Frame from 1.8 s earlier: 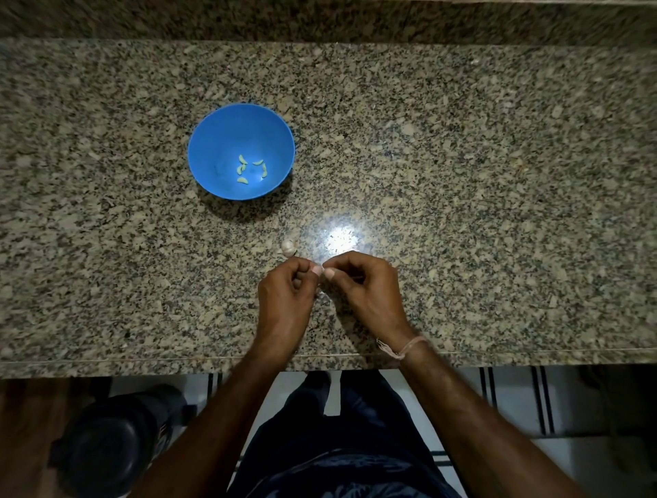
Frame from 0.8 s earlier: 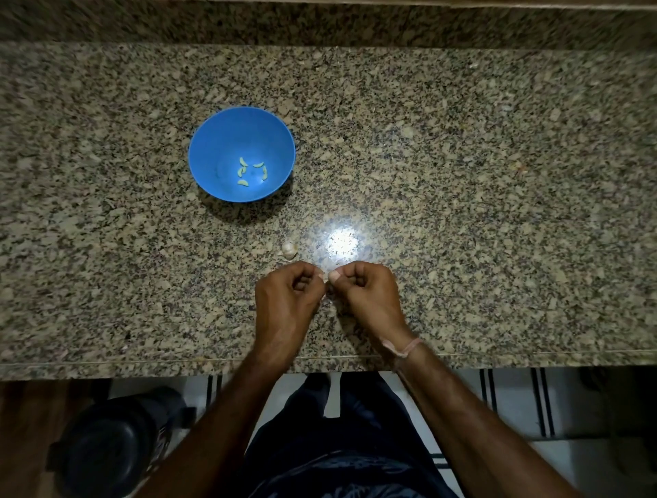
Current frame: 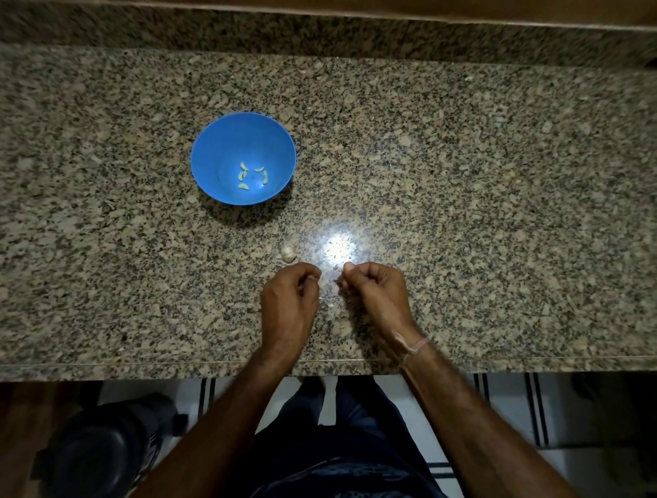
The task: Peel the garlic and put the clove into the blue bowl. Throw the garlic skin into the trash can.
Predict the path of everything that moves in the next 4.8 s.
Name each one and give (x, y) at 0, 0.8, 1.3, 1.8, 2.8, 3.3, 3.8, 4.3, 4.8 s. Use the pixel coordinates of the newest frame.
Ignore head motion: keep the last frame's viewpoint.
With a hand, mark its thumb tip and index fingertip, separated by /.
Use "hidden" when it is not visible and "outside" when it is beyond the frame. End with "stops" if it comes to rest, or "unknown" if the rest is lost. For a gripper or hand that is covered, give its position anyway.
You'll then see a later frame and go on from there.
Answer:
small garlic clove: (317, 278) (263, 272) (269, 290) (269, 290) (269, 290) hidden hidden hidden hidden
papery garlic skin: (342, 272) (331, 279) hidden hidden (326, 284) (66, 484) outside (67, 487) (84, 470)
left hand: (310, 274)/(319, 276) (261, 276)/(260, 269) (341, 274)/(333, 258) (323, 273)/(330, 278) (281, 319)/(281, 324) outside outside outside (73, 494)/outside
right hand: (346, 264)/(343, 280) (336, 284)/(331, 276) (371, 284)/(369, 271) (357, 293)/(350, 274) (326, 279)/(322, 286) (77, 479)/outside outside (81, 482)/(77, 485) (90, 465)/(79, 469)

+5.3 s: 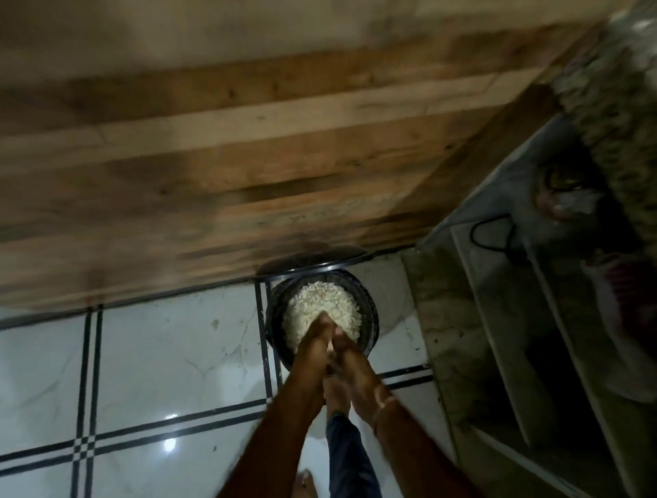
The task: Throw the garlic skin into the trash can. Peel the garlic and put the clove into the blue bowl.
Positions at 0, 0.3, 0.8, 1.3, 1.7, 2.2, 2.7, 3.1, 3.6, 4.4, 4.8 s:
left hand: (332, 316)/(339, 322) (409, 403)/(377, 351) unknown
right hand: (332, 331)/(324, 328) (437, 429)/(413, 410) unknown

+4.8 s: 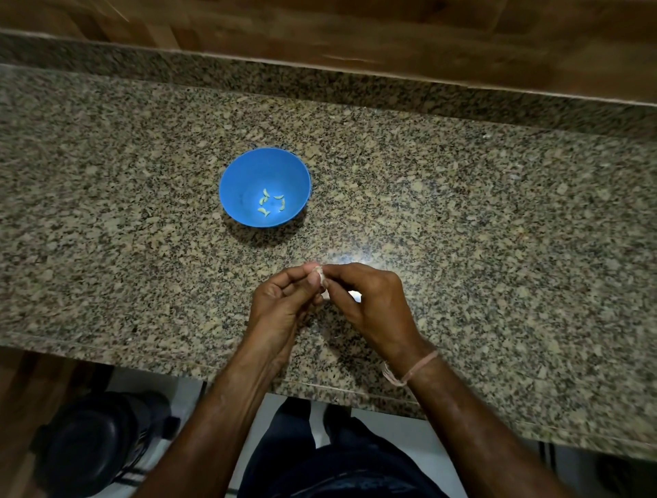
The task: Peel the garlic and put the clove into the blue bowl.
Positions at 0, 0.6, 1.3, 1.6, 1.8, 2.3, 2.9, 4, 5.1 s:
partial garlic bulb: (320, 276) (326, 280) (313, 284) (303, 275) stops
small garlic clove: hidden hidden (328, 290) (333, 310) (334, 312) (332, 314) (327, 315) (330, 312) (324, 308)
left hand: (318, 277)/(320, 267) (323, 278)/(327, 276) (316, 280)/(311, 280) (318, 281)/(299, 263) (310, 304)/(290, 290) (311, 312)/(299, 297) (322, 311)/(326, 316) (323, 306)/(321, 317) (314, 300)/(313, 306)
right hand: (327, 279)/(325, 267) (331, 282)/(328, 271) (330, 288)/(330, 288) (336, 309)/(338, 313) (338, 313)/(340, 319) (335, 315)/(340, 324) (329, 313)/(330, 320) (336, 307)/(342, 330) (327, 304)/(327, 321)

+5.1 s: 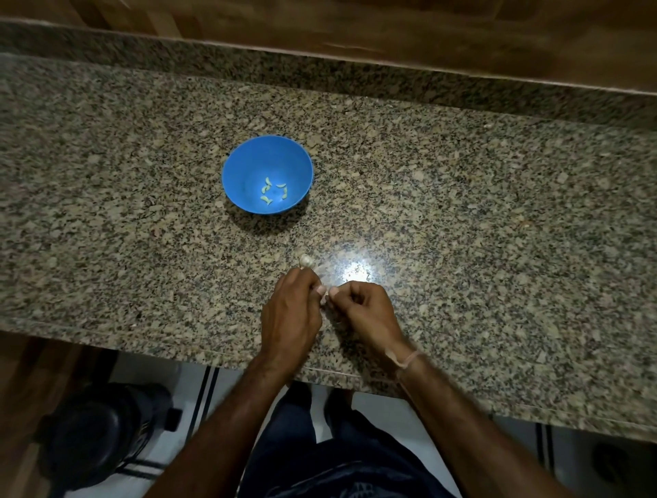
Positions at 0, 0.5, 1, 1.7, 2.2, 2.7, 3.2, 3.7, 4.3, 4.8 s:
small garlic clove: (326, 293) (328, 295) (327, 296) (315, 291) (312, 293) (322, 289) (327, 293) (329, 292) (334, 290) (319, 287)
left hand: (317, 285)/(316, 290) (319, 284)/(317, 296) (320, 287)/(318, 307) (310, 289)/(315, 291) (309, 291)/(314, 294) (317, 284)/(321, 289) (323, 291)/(328, 293) (326, 292)/(330, 296) (329, 291)/(332, 294) (317, 285)/(320, 287)
right hand: (329, 289)/(330, 305) (332, 290)/(342, 303) (337, 291)/(340, 303) (325, 292)/(322, 292) (326, 293)/(324, 296) (327, 291)/(327, 284) (332, 293)/(333, 290) (335, 292)/(334, 289) (338, 285)/(337, 287) (343, 284)/(341, 298)

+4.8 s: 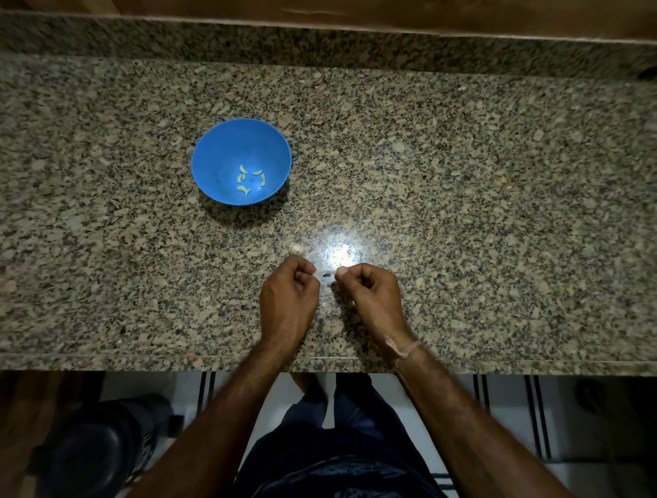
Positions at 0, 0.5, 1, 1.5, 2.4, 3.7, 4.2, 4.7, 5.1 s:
small garlic clove: (314, 274) (331, 275) (309, 271) (319, 272) hidden hidden hidden hidden hidden
papery garlic skin: (334, 274) (336, 277) (333, 276) (334, 278) hidden (335, 276) (342, 282) (257, 310) (66, 484)
left hand: (311, 273)/(315, 274) (326, 273)/(330, 274) (306, 272)/(311, 264) (317, 268)/(322, 277) (320, 295)/(308, 275) (303, 293)/(303, 283) (310, 287)/(312, 287) (245, 317)/(248, 323) outside
right hand: (338, 268)/(338, 283) (336, 268)/(332, 289) (340, 264)/(339, 278) (340, 270)/(335, 267) (357, 292)/(354, 269) (346, 272)/(340, 279) (346, 273)/(345, 282) (260, 305)/(259, 311) (74, 474)/(72, 482)

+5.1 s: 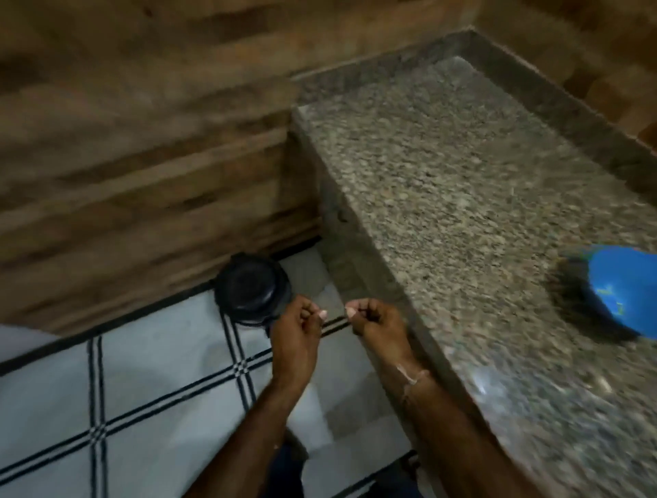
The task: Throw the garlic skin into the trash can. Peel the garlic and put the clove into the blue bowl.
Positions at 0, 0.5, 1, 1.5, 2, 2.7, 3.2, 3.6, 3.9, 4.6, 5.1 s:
small garlic clove: hidden hidden hidden hidden hidden hidden hidden hidden (561, 383) (633, 293) (635, 313)
papery garlic skin: (347, 311) (224, 280) (233, 273) (253, 284) hidden hidden hidden hidden hidden hidden hidden
left hand: (321, 310)/(317, 318) (178, 301)/(174, 304) (199, 288)/(196, 288) (230, 290)/(229, 291) (223, 273)/(223, 273) (346, 290)/(351, 275) (558, 386)/(563, 373) (558, 369)/(566, 361) (570, 388)/(572, 387) (636, 292)/(654, 287) (613, 383)/(622, 385)
right hand: (350, 311)/(345, 313) (229, 282)/(224, 282) (240, 279)/(234, 277) (258, 290)/(254, 289) (246, 271)/(242, 269) (366, 305)/(364, 296) (595, 415)/(596, 401) (619, 432)/(629, 404) (610, 415)/(621, 391) (601, 409)/(626, 386) (626, 420)/(644, 404)

